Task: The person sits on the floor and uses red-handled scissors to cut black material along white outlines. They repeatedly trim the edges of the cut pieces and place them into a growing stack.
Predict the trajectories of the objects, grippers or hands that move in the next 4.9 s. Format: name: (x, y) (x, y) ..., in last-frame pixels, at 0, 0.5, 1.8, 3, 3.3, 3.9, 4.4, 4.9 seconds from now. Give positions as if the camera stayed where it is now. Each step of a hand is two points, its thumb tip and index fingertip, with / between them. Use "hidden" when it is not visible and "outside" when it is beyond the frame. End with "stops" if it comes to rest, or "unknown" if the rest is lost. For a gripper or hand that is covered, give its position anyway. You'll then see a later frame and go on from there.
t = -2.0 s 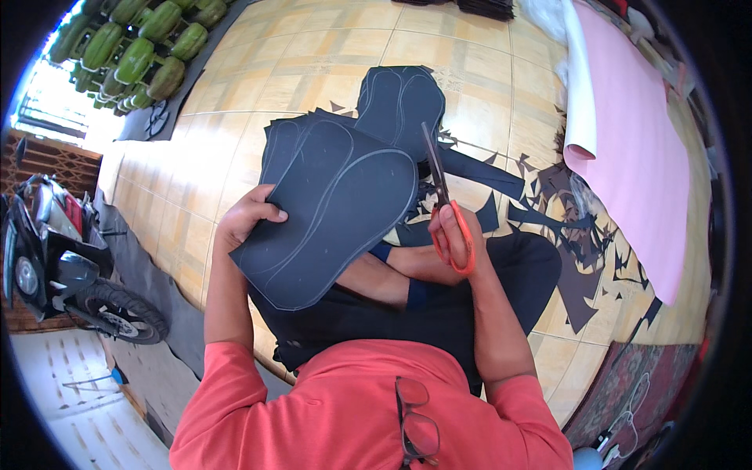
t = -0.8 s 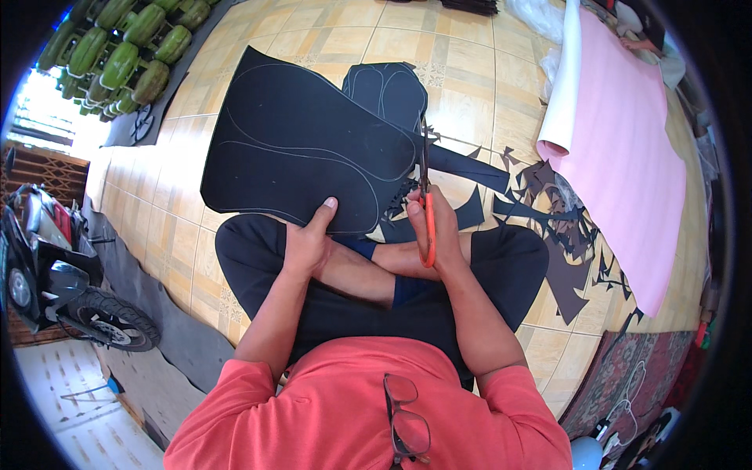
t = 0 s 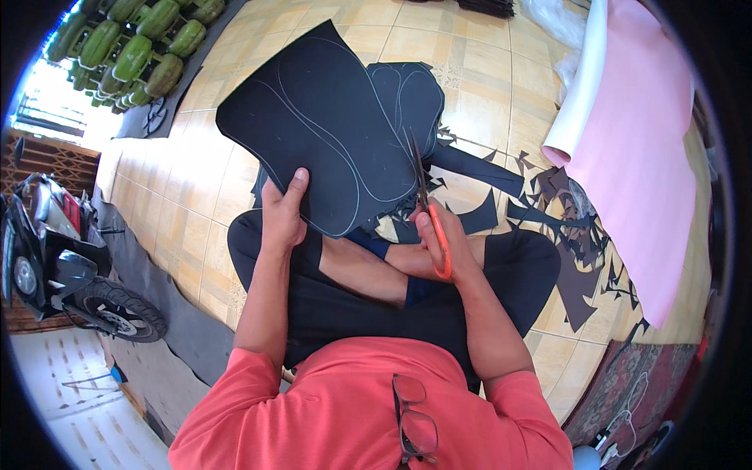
red-handled scissors: (428, 206) (439, 198) (432, 201) (451, 190) (448, 185) (435, 191) (441, 193) (433, 196)
black sheet with white sole outlines: (320, 133) (345, 178) (342, 207) (402, 99) stops
black sheet with white sole outlines: (282, 150) (282, 150) (282, 150) (282, 150) (293, 148) (273, 113) (341, 141) (325, 137)
left hand: (303, 167)/(301, 150) (307, 190)/(312, 179) (305, 208)/(308, 197) (310, 151)/(290, 147) (290, 180)/(265, 169) (293, 169)/(286, 147) (340, 195)/(331, 170) (317, 187)/(314, 162)
right hand: (417, 212)/(428, 229) (431, 205)/(428, 211) (422, 211)/(431, 223) (447, 189)/(440, 213) (436, 190)/(436, 212) (423, 198)/(422, 210) (426, 199)/(431, 205) (427, 204)/(421, 217)

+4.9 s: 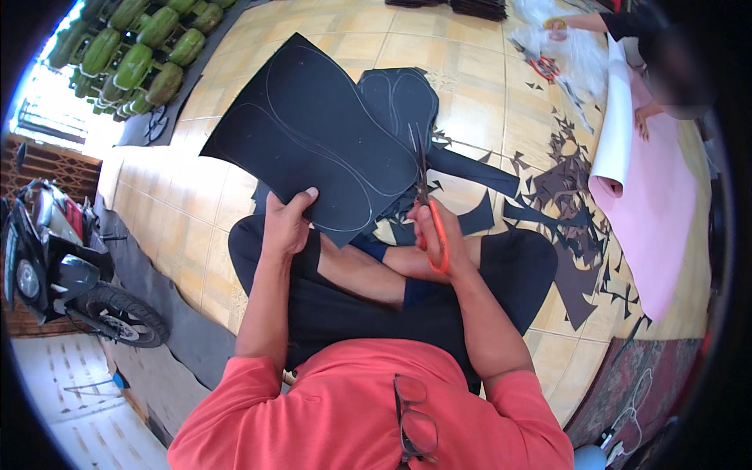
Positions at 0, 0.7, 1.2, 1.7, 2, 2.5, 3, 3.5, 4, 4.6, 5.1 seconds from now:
red-handled scissors: (427, 197) (437, 194) (432, 202) (432, 206) (429, 205) (431, 203) (470, 193) (439, 195) (435, 197) (431, 198) (425, 204)
black sheet with white sole outlines: (310, 141) (356, 191) (323, 209) (315, 208) (326, 211) (314, 212) (338, 209) (330, 141) (324, 147) (316, 136) (308, 132)
left hand: (313, 192)/(310, 168) (302, 218)/(309, 194) (295, 225)/(303, 199) (289, 226)/(298, 204) (287, 228)/(299, 206) (280, 227)/(291, 210) (341, 244)/(350, 237) (342, 201)/(328, 175) (338, 206)/(327, 180) (319, 183)/(310, 161) (305, 171)/(300, 152)
right hand: (420, 205)/(415, 219) (425, 202)/(427, 208) (420, 213)/(431, 222) (423, 216)/(427, 226) (418, 217)/(426, 225) (426, 211)/(423, 229) (445, 200)/(442, 202) (429, 200)/(428, 203) (425, 202)/(424, 204) (423, 207)/(421, 219) (419, 211)/(420, 229)

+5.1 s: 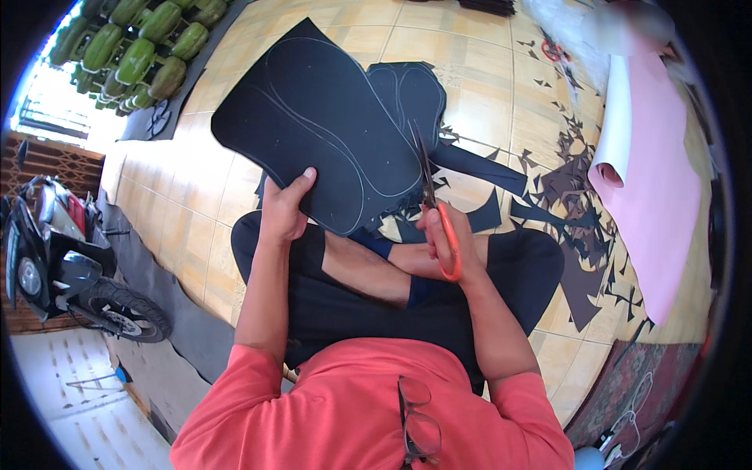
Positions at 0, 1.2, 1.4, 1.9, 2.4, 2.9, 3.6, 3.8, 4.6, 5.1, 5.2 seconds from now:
red-handled scissors: (434, 202) (435, 205) (435, 204) (437, 204) (461, 186) (454, 184) (445, 182) (440, 181) (442, 192) (440, 199) (438, 200)
black sheet with white sole outlines: (317, 128) (327, 205) (337, 212) (347, 204) (398, 102) stops
black sheet with white sole outlines: (282, 148) (282, 148) (282, 148) (282, 148) (282, 148) (282, 148) (296, 160) (290, 158) (323, 145) (318, 144) (312, 140)
left hand: (311, 166)/(306, 146) (308, 202)/(312, 193) (309, 208)/(313, 196) (307, 202)/(311, 191) (356, 124)/(343, 120) (379, 161)/(355, 131) (290, 184)/(267, 175) (277, 164)/(266, 163) (339, 199)/(333, 175) (326, 189)/(322, 166) (319, 185)/(315, 163)
right hand: (428, 209)/(428, 227) (426, 213)/(434, 228) (425, 213)/(434, 225) (432, 211)/(437, 226) (458, 186)/(446, 207) unknown

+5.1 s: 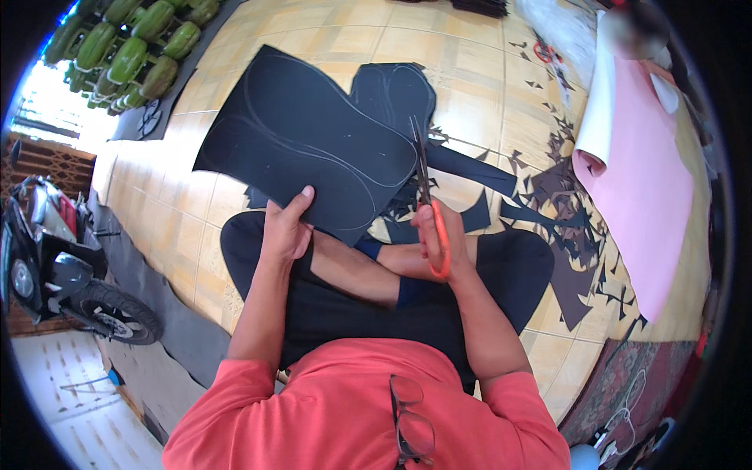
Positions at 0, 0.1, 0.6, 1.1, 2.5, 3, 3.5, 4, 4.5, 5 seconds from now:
black sheet with white sole outlines: (303, 147) (297, 142) (295, 146) (341, 216) (333, 158) (314, 143) (296, 124) (300, 124) (314, 143) (346, 205)
left hand: (313, 191)/(309, 168) (306, 187)/(303, 165) (285, 179)/(284, 161) (301, 228)/(306, 204) (367, 220)/(356, 188) (335, 197)/(321, 170) (302, 171)/(299, 151) (296, 168)/(294, 151) (297, 182)/(298, 166) (304, 223)/(304, 200)
right hand: (422, 207)/(420, 219) (421, 209)/(419, 221) (415, 213)/(412, 231) (417, 209)/(423, 206) (413, 214)/(411, 213) (419, 202)/(426, 205) (417, 213)/(420, 226) (415, 215)/(414, 231) (414, 211)/(416, 223) (416, 208)/(422, 205)

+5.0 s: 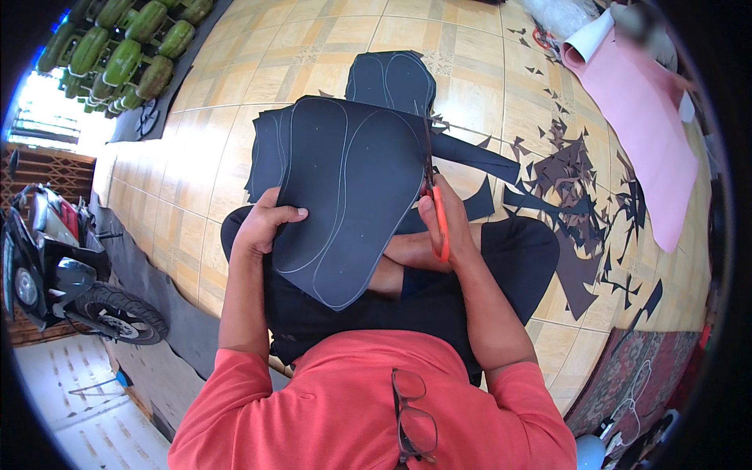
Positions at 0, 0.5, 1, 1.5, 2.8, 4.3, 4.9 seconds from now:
red-handled scissors: (432, 184) (422, 189) (426, 192) (420, 197) (449, 170) (449, 178) (468, 176)
black sheet with white sole outlines: (345, 195) (320, 193) (325, 203) (314, 207) (388, 88) stops
black sheet with white sole outlines: (267, 150) (267, 150) (267, 150) (267, 150) (267, 150) (325, 155) (341, 196)
left hand: (303, 215)/(304, 192) (285, 211)/(294, 189) (287, 218)/(296, 196) (274, 215)/(284, 195) (315, 135)/(303, 131) (294, 191)/(298, 158) (315, 198)/(338, 190)
right hand: (417, 196)/(423, 193) (412, 201)/(421, 213) (414, 200)/(423, 212) (412, 206)/(423, 221) (444, 171)/(434, 197) (433, 184)/(429, 199) (437, 190)/(435, 186)

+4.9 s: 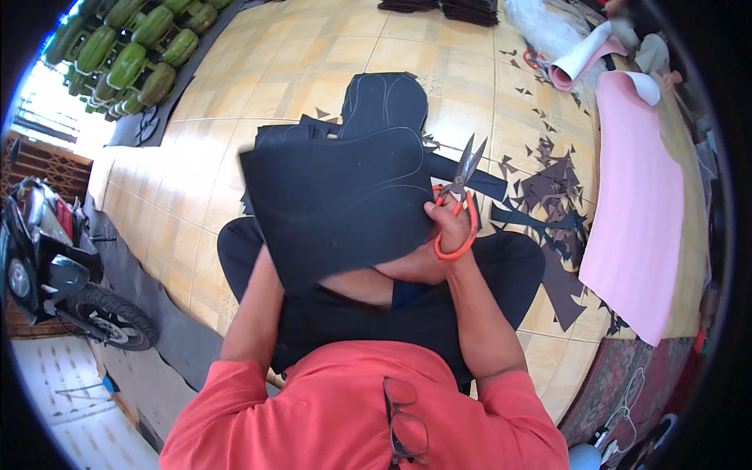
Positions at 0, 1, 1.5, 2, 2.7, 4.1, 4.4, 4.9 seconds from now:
red-handled scissors: (457, 193) (428, 199) (413, 204) (427, 199) (425, 205) (438, 189) (431, 188) (430, 187)
black sheet with white sole outlines: (337, 208) (316, 149) (301, 140) (331, 183) (327, 204) (381, 118) stops
black sheet with white sole outlines: (277, 135) (277, 135) (277, 135) (277, 135) (277, 135) (277, 135) (278, 166) (272, 121)
left hand: (311, 211)/(334, 204) (335, 208)/(325, 184) (306, 193)/(300, 172) (293, 212)/(294, 191) (281, 225)/(286, 202) (285, 166)/(270, 154) (286, 197)/(267, 191) (257, 147)/(252, 140)
right hand: (428, 206)/(425, 202) (411, 206)/(417, 213) (409, 211)/(409, 229) (419, 204)/(413, 209) (414, 212)/(423, 228) (425, 189)/(423, 213) stops

